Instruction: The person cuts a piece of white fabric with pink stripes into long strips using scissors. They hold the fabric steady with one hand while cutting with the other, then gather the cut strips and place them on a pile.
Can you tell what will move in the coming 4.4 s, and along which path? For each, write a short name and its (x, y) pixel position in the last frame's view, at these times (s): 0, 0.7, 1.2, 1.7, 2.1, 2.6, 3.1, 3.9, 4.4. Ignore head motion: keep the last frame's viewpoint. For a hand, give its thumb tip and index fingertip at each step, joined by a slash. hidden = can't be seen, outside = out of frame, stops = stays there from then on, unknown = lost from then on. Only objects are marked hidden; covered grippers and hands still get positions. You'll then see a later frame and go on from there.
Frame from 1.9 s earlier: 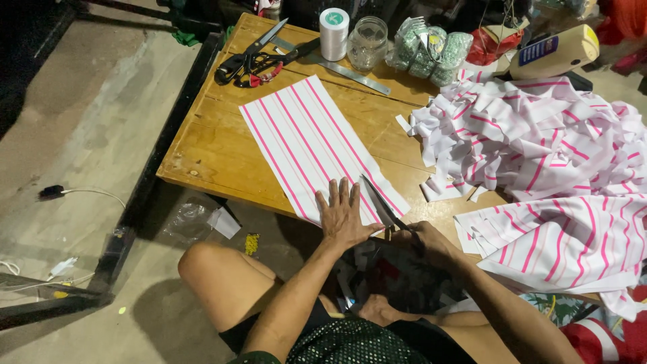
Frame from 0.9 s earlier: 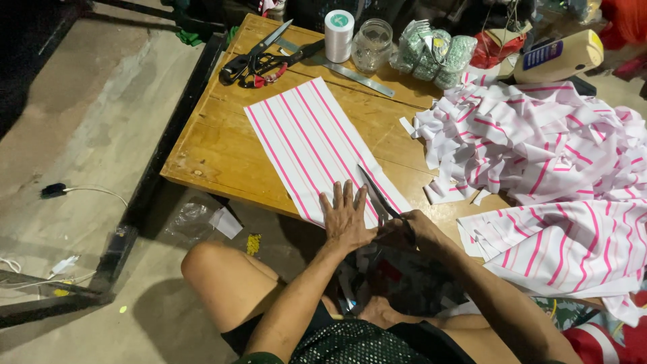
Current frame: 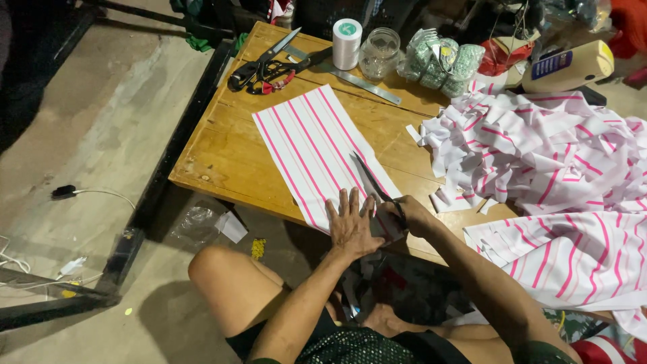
black tailor's scissors: (381, 190) (372, 177) (372, 177) (392, 213) (392, 215) (388, 209) (382, 199) (370, 177) (368, 171)
white fabric panel with pink stripes: (326, 162) (325, 162) (329, 169) (345, 194) stops
left hand: (383, 242)/(371, 196) (386, 239)/(372, 199) (390, 248)/(376, 217) (359, 190)/(345, 164) (357, 189)/(337, 157) stops
right hand: (375, 207)/(389, 218) (369, 192)/(381, 203) (369, 190)/(380, 199) (398, 234)/(407, 244) (390, 233)/(402, 243) (384, 226)/(397, 237) (380, 215)/(389, 227) (368, 187)/(378, 200) (363, 178)/(373, 191)

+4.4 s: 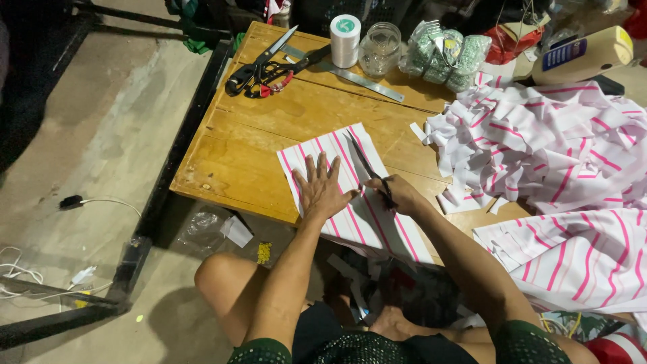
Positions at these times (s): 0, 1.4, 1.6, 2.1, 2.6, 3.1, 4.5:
black tailor's scissors: (371, 172) (354, 193) (348, 201) (340, 193) (330, 184) (356, 180) (421, 168)
white fabric panel with pink stripes: (348, 197) (340, 196) (339, 195) (326, 187) (326, 187) (339, 193) (337, 161)
white and pink fabric strip: hidden (381, 185) (381, 185) (378, 181) (546, 113) hidden hidden
left hand: (357, 191)/(337, 157) (330, 170)/(317, 152) (331, 169)/(319, 152) (392, 202)/(399, 194) (523, 131)/(545, 113) (340, 178)/(325, 152) (385, 214)/(369, 184)
right hand: (366, 180)/(378, 192) (369, 221)/(369, 216) (365, 221)/(368, 217) (356, 214)/(364, 217) (360, 211)/(366, 211) (373, 201)/(374, 197) (419, 193)/(432, 193)

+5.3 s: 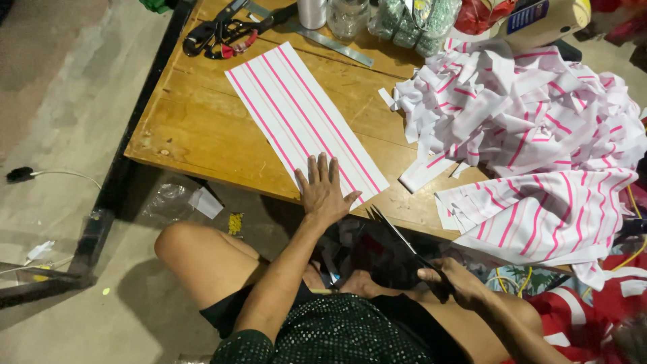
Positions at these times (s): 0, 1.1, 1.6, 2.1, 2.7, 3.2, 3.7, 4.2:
black tailor's scissors: (414, 254) (400, 224) (393, 217) (384, 208) (372, 198) (371, 192) (362, 181) (359, 168)
left hand: (360, 190)/(333, 156) (362, 195)/(335, 159) (363, 197)/(336, 160) (363, 199)/(336, 162) (362, 201)/(336, 163) (361, 204)/(336, 163) (355, 205)/(336, 163) (348, 208)/(338, 164)
right hand: (416, 272)/(437, 283) (400, 244)/(411, 256) (393, 239)/(406, 248) (385, 233)/(399, 243) (366, 220)/(383, 232) (364, 209)/(379, 223) (354, 198)/(371, 210) (358, 187)/(372, 197)

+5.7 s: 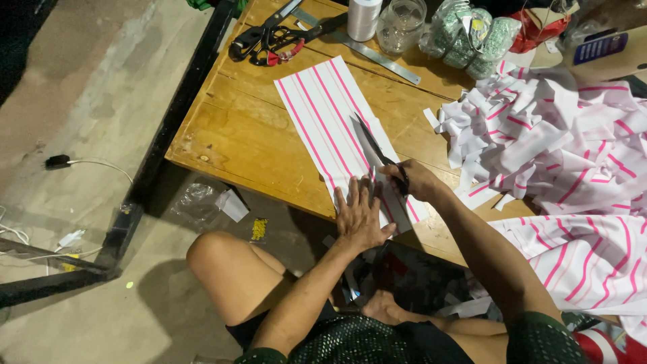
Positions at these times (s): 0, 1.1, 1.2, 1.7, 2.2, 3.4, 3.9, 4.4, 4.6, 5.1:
black tailor's scissors: (382, 156) (408, 212) (410, 214) (409, 212) (403, 208) (389, 179) (385, 172) (382, 165) stops
white fabric panel with pink stripes: (345, 145) (363, 191) stops
left hand: (395, 227)/(376, 200) (393, 228)/(392, 209) (378, 194)/(369, 165) (374, 186)/(352, 148) stops
right hand: (379, 169)/(387, 181) (416, 237)/(429, 249) (415, 240)/(427, 251) (407, 234)/(420, 246) (404, 231)/(416, 242) (386, 197)/(399, 208) (382, 188)/(393, 199) (377, 179)/(391, 192) (375, 175)/(387, 188) (375, 177)/(386, 187)

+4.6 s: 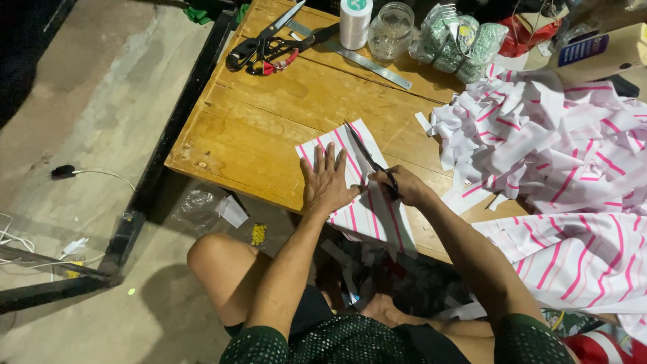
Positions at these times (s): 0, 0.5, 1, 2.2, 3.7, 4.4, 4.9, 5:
black tailor's scissors: (374, 165) (373, 164) (353, 191) (328, 168) (404, 166) (415, 169) (435, 236) (435, 247)
white fabric panel with pink stripes: (357, 194) (356, 194) (341, 191) (325, 170) (318, 140) (324, 140) stops
white and pink fabric strip: hidden (384, 177) (384, 177) (538, 118) (516, 99) stops
left hand: (359, 186)/(343, 151) (363, 187)/(343, 151) (337, 168)/(326, 149) (529, 129)/(552, 98) (322, 112)/(298, 91) (380, 227)/(380, 207) (381, 214)/(378, 212) (382, 214)/(379, 213)
right hand: (367, 176)/(380, 189) (368, 178)/(379, 188) (366, 219)/(370, 213) (355, 208)/(361, 208) (417, 188)/(422, 192) (413, 186)/(424, 190) (442, 267)/(456, 272) (448, 279)/(461, 285)

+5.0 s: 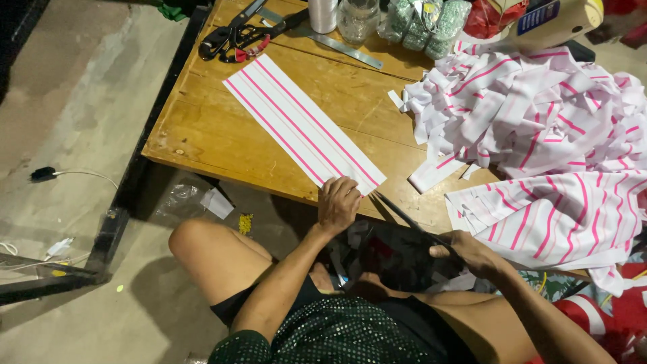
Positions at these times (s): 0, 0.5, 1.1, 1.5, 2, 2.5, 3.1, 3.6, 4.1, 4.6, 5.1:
black tailor's scissors: (414, 225) (402, 219) (399, 218) (395, 215) (388, 211) (379, 204) (374, 195) (375, 201) (370, 198) (367, 193) (363, 183)
white fabric panel with pink stripes: (302, 127) (305, 131) (304, 132) (305, 131) (306, 133) (308, 135) stops
left hand: (361, 197)/(358, 196) (363, 203)/(359, 201) (364, 202)/(357, 203) (364, 205)/(358, 204) (364, 206)/(360, 206) (366, 210)/(361, 210) (366, 214)/(362, 212) (366, 213)/(362, 212) (358, 204)/(355, 200) (339, 188)/(305, 152) (339, 190)/(306, 154)
right hand: (428, 254)/(441, 259) (411, 242)/(423, 250) (407, 243)/(419, 253) (399, 239)/(413, 246) (391, 234)/(408, 242) (379, 229)/(397, 238) (376, 216)/(394, 224) (379, 228)/(396, 236) (372, 219)/(387, 229) (369, 211)/(380, 222) (360, 201)/(375, 208)

